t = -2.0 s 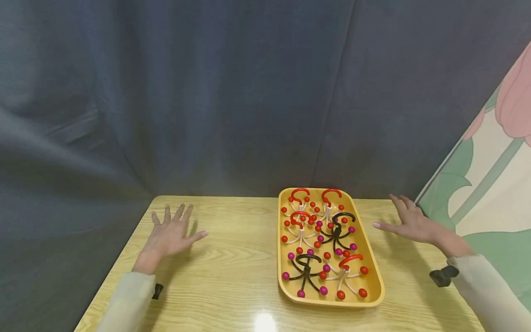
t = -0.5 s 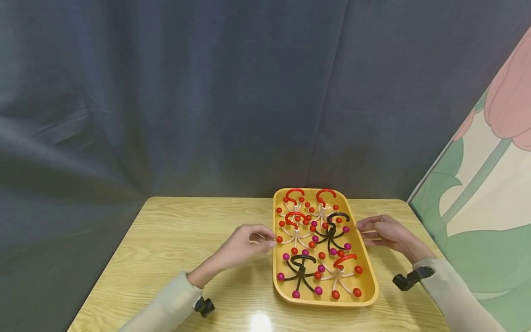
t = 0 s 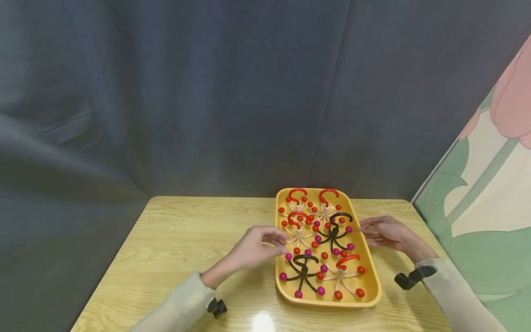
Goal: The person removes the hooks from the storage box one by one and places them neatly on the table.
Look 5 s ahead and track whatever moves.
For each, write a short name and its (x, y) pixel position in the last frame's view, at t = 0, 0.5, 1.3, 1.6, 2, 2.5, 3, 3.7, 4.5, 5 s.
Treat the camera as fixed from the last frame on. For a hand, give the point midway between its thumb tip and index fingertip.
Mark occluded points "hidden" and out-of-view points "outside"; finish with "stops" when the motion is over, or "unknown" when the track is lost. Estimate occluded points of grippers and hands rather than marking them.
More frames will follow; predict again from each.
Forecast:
black hook with magenta ball tips: (304, 274) (304, 274) (304, 274) (305, 273) (304, 271) (301, 264) (284, 241) (256, 220) (250, 210) (249, 211)
left hand: (296, 246) (305, 256) (307, 259) (307, 259) (307, 257) (304, 246) (282, 223) (254, 204) (246, 194) (248, 196)

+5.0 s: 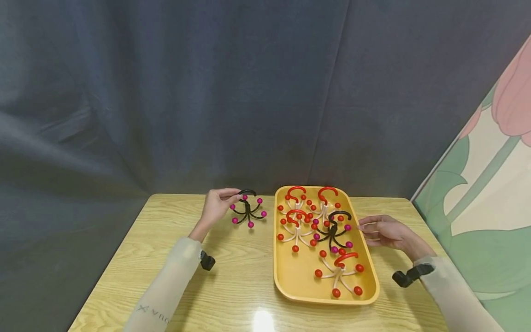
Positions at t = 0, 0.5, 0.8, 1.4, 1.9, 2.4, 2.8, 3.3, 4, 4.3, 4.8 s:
left hand: (247, 194) (248, 194) (248, 194) (247, 192) (257, 189) (291, 209) (319, 228) (341, 256) (347, 261) stops

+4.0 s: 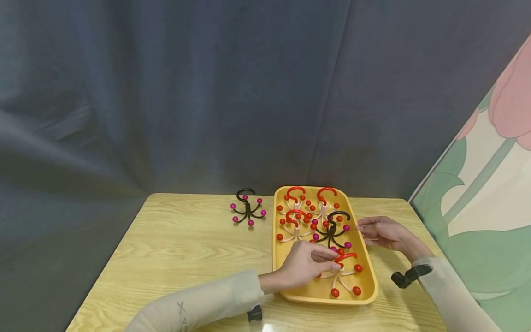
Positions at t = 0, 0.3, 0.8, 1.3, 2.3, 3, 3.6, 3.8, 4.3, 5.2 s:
red and white hook with red ball tips: (340, 272) (340, 272) (340, 272) (337, 273) (316, 240) (274, 220) (240, 210) (231, 208) (221, 208) (219, 208)
left hand: (346, 261) (348, 261) (347, 261) (346, 255) (319, 223) (274, 202) (236, 193) (226, 192) (214, 191) (213, 194)

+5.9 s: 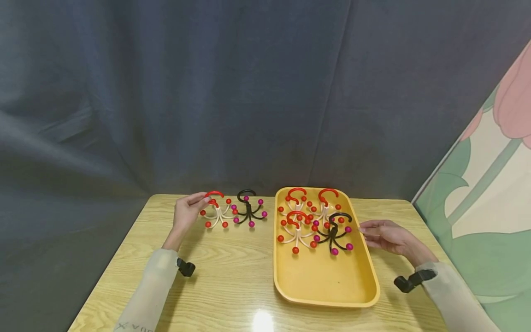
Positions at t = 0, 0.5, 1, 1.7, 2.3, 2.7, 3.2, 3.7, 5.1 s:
left hand: (215, 196) (215, 196) (215, 194) (224, 187) (260, 194) (278, 200) (291, 206) (299, 212) (299, 208)

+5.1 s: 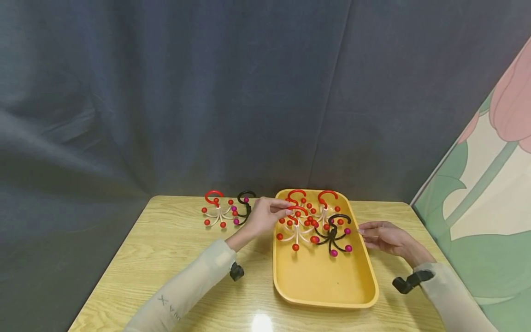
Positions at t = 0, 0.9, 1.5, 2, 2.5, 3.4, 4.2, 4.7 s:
red and white hook with red ball tips: (296, 228) (275, 224) (259, 228) (255, 231) (251, 230) (250, 232) stops
left hand: (298, 209) (276, 204) (258, 208) (254, 212) (251, 210) (252, 215) stops

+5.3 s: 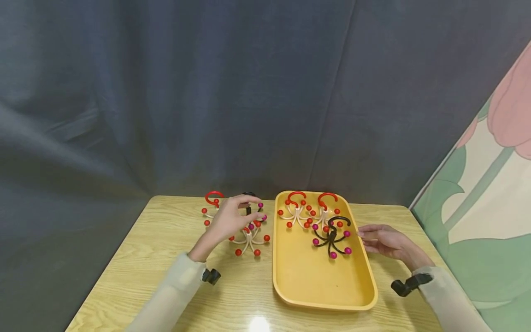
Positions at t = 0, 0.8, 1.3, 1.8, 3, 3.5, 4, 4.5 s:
left hand: (269, 210) (306, 207) (320, 206) (333, 212) (342, 221) (342, 221) (342, 217) unknown

